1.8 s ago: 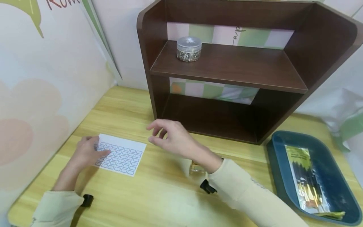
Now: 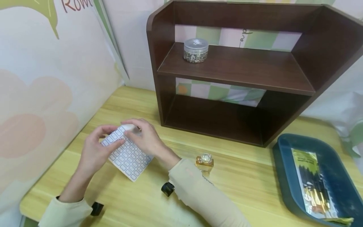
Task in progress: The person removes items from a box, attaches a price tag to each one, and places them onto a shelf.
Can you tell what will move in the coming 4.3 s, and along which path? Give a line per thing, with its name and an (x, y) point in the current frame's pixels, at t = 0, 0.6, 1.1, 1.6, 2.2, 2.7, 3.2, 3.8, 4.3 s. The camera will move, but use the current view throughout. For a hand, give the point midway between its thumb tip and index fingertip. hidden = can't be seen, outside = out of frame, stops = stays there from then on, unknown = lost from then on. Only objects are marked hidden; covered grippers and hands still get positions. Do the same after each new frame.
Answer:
right hand: (131, 128) (130, 128) (129, 129) (131, 130) (131, 129) (132, 131) (135, 133) (133, 133) (137, 136)

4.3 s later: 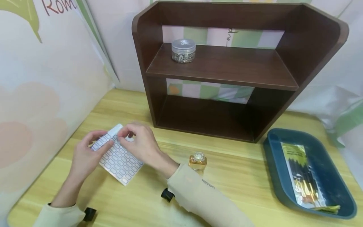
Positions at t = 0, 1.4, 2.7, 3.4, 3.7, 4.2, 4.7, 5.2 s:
white sheet of price labels: (118, 154) (117, 158) (112, 159) stops
glass perfume bottle: (197, 161) (197, 161) (197, 161) (199, 162) (200, 163) (199, 162) (202, 154) (219, 116)
small blue-bordered price label: (116, 137) (183, 177) (202, 168) (204, 168) (205, 168) (211, 154) (218, 138) (227, 118)
left hand: (118, 137) (112, 146) (196, 156) (203, 164) (203, 165) (202, 164) (206, 153) (223, 113)
right hand: (127, 138) (193, 181) (213, 171) (214, 169) (215, 170) (221, 170) (324, 88) (354, 18)

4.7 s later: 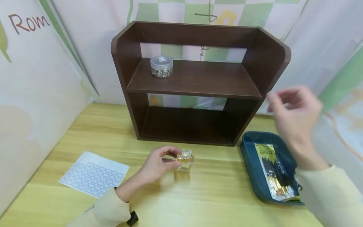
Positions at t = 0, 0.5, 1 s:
glass perfume bottle: (185, 160) (198, 123) (218, 81)
small blue-bordered price label: (199, 144) (205, 125) (226, 79)
left hand: (189, 159) (201, 120) (220, 77)
right hand: (278, 95) (293, 40) (290, 40)

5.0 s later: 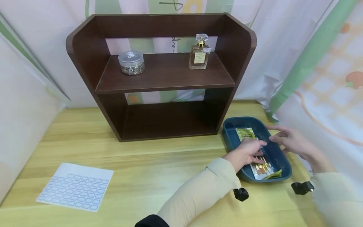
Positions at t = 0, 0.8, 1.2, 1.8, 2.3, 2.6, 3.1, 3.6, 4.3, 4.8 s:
pen with black grip: hidden (267, 151) (270, 154) (270, 154) (270, 151) (266, 150) (272, 153) (260, 147) (197, 163) (169, 173)
left hand: (271, 142) (275, 145) (278, 147) (279, 146) (277, 145) (278, 147) (279, 143) (268, 136) (207, 152) (180, 162)

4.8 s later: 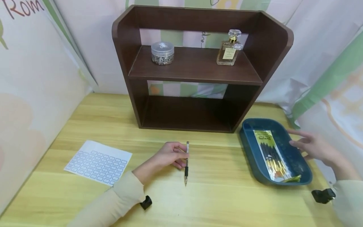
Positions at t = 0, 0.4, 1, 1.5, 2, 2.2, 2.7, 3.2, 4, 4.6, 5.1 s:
white sheet of price labels: (99, 163) (99, 163) (99, 163) (99, 163) (99, 163) (99, 163) (102, 163) (104, 164) (112, 158) (113, 156) (113, 155)
pen with black grip: (187, 163) (178, 162) stops
left hand: (197, 154) (187, 155) (187, 155) (182, 154) (134, 149) (112, 148) (100, 155) (101, 152) (115, 145) stops
right hand: (294, 136) (294, 135) (294, 136) (293, 132) (246, 120) (219, 123) (170, 135) (143, 139) (121, 136) stops

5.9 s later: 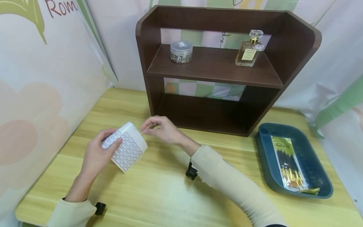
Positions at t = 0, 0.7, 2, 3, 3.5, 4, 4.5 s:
white sheet of price labels: (125, 147) (117, 153) (111, 155) stops
small blue-bordered price label: (141, 131) (179, 143) (192, 153) (189, 154) (186, 154) (188, 154) (191, 154)
left hand: (126, 136) (114, 140) (141, 148) (195, 163) (193, 165) (195, 164) (199, 164)
right hand: (150, 131) (185, 142) (200, 153) (193, 147) (191, 146) (193, 146) (196, 146)

